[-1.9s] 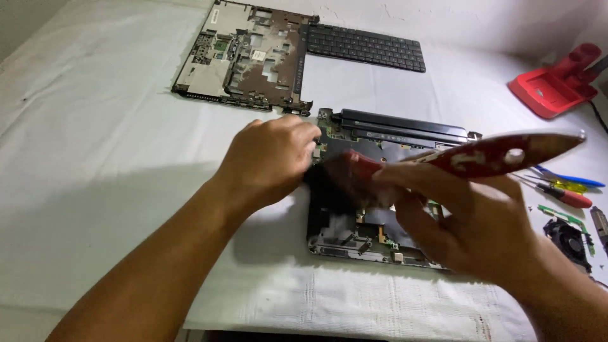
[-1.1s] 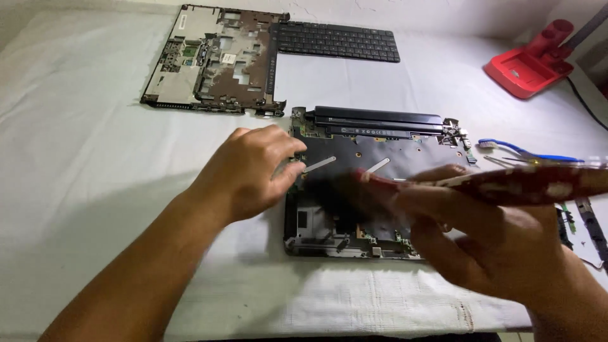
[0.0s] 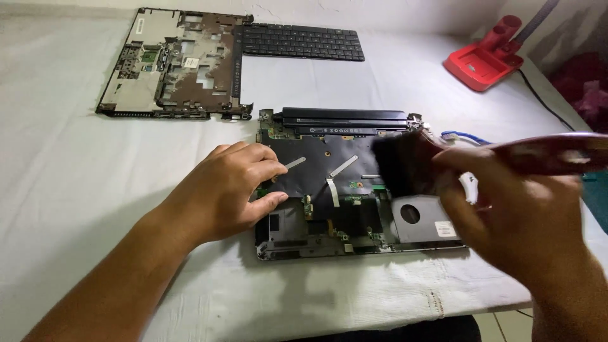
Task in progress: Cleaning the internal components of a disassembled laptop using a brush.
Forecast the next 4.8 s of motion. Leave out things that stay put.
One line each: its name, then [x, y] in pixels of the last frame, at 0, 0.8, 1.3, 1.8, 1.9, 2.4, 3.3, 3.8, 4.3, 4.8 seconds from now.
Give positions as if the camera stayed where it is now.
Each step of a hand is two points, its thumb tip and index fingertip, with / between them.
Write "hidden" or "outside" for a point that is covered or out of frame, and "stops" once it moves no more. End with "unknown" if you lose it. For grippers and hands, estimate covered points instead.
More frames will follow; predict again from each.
red-handled paintbrush: [461, 161] [437, 119] [485, 125] [484, 203] [514, 208] [499, 211] [469, 198] [509, 206] [516, 173] [485, 127]
right hand: [451, 182]/[439, 168] [408, 150]/[405, 132] [463, 149]/[449, 141] [476, 212]/[462, 198] [496, 209]/[484, 197] [476, 220]/[465, 215] [459, 213]/[447, 210] [485, 216]/[475, 209] [496, 182]/[489, 176] [488, 100]/[483, 100]

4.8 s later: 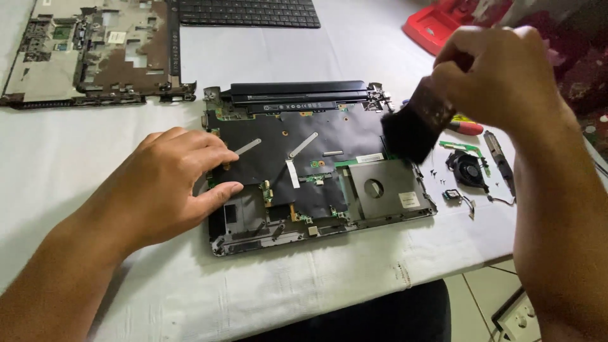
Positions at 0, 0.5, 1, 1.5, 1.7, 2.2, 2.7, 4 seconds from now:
red-handled paintbrush: [442, 90] [396, 33] [397, 35] [326, 31] [250, 31] [207, 34] [198, 20] [317, 189]
left hand: [236, 190]/[235, 160] [234, 191]/[234, 160] [234, 188]/[234, 160] [237, 189]/[234, 160] [236, 188]/[233, 161] [197, 146]/[198, 128] [152, 120]/[162, 81] [151, 130]/[159, 68]
right hand: [443, 61]/[439, 61] [404, 9]/[397, 15] [400, 20]/[397, 21] [316, 40]/[317, 45] [250, 27]/[238, 32] [218, 24]/[203, 32] [190, 47]/[184, 41] [313, 209]/[303, 197]

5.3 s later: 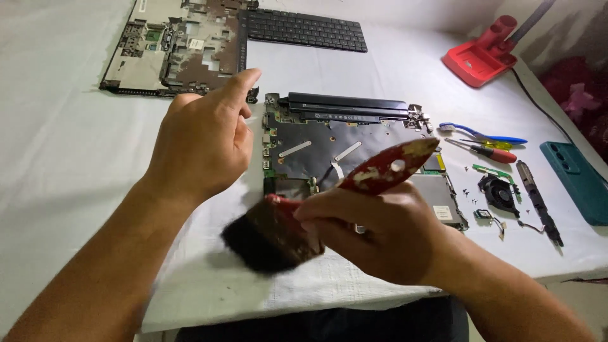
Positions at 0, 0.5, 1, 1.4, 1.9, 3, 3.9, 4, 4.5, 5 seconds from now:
red-handled paintbrush: [318, 209] [474, 170] [523, 77] [479, 98] [473, 104] stops
left hand: [238, 124]/[258, 73] [241, 126]/[264, 79] [253, 130]/[270, 86] [282, 154]/[295, 125] [297, 167]/[304, 142] [293, 176]/[299, 166] [293, 185]/[307, 115] [290, 185]/[308, 115] [282, 185]/[306, 116] [284, 183]/[302, 118]
right hand: [317, 213]/[305, 210] [468, 176]/[455, 171] [526, 75]/[531, 64] [484, 96]/[493, 86] [469, 100]/[471, 102] [420, 152]/[401, 134] [481, 116]/[477, 102] [489, 121]/[484, 109] [522, 116]/[519, 111] [483, 129]/[469, 127]

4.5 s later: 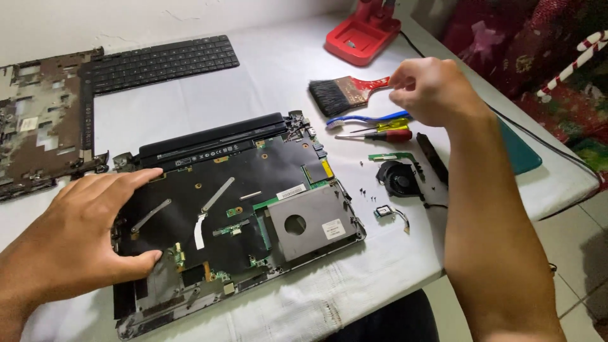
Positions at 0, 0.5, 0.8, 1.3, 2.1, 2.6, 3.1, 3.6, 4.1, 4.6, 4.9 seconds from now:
left hand: [154, 259]/[159, 173] [153, 258]/[155, 177] [148, 254]/[154, 176] [149, 255]/[155, 175] [148, 253]/[151, 177] [151, 254]/[142, 161] [148, 247]/[92, 240] [140, 251]/[104, 159] [102, 207]/[106, 187] [115, 214]/[112, 189] [114, 214]/[110, 187]
right hand: [393, 94]/[393, 88] [357, 122]/[348, 121] [326, 136]/[318, 137] [296, 155]/[311, 133] [300, 152]/[314, 134] [293, 140]/[314, 126] [295, 143]/[313, 131] [295, 144]/[312, 136] [300, 152]/[311, 140] [303, 161]/[312, 137] [304, 160]/[312, 138]

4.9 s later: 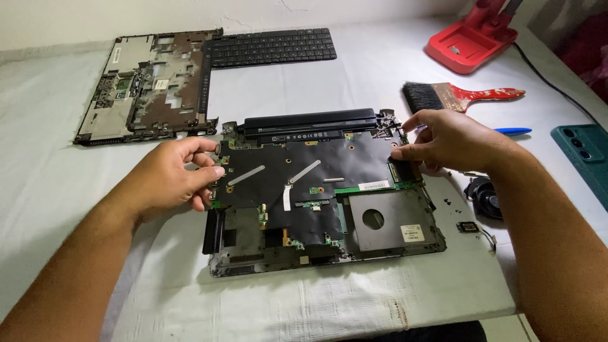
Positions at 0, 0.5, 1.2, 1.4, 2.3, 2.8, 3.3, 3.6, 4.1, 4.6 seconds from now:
left hand: [220, 170]/[218, 147] [220, 171]/[218, 148] [220, 171]/[216, 149] [227, 171]/[220, 151] [230, 168]/[218, 152] [231, 166]/[217, 154] [225, 163]/[220, 153] [225, 160]/[220, 150] [231, 161]/[218, 154] [229, 156]/[222, 159]
right hand: [394, 156]/[403, 137] [395, 156]/[403, 137] [395, 158]/[403, 138] [391, 157]/[404, 137] [387, 170]/[403, 139] stops

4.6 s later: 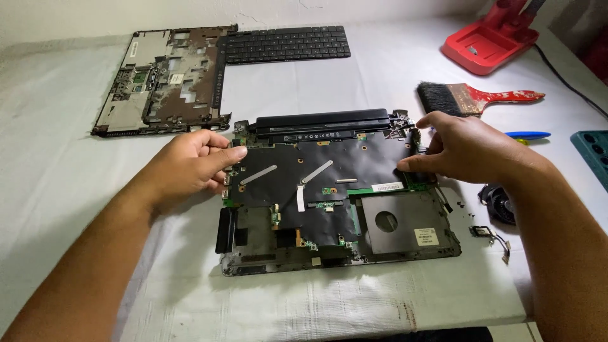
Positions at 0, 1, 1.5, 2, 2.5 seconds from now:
laptop motherboard with black film: [319, 179] [318, 179] [320, 182] [320, 172] [319, 156]
left hand: [243, 150]/[235, 153] [240, 151]/[235, 158] [239, 162]/[230, 151] [236, 151]/[227, 140] [223, 133]/[221, 117]
right hand: [400, 168]/[417, 130] [403, 166]/[418, 141] [404, 168]/[422, 135] [404, 159]/[424, 123] [408, 134]/[431, 106]

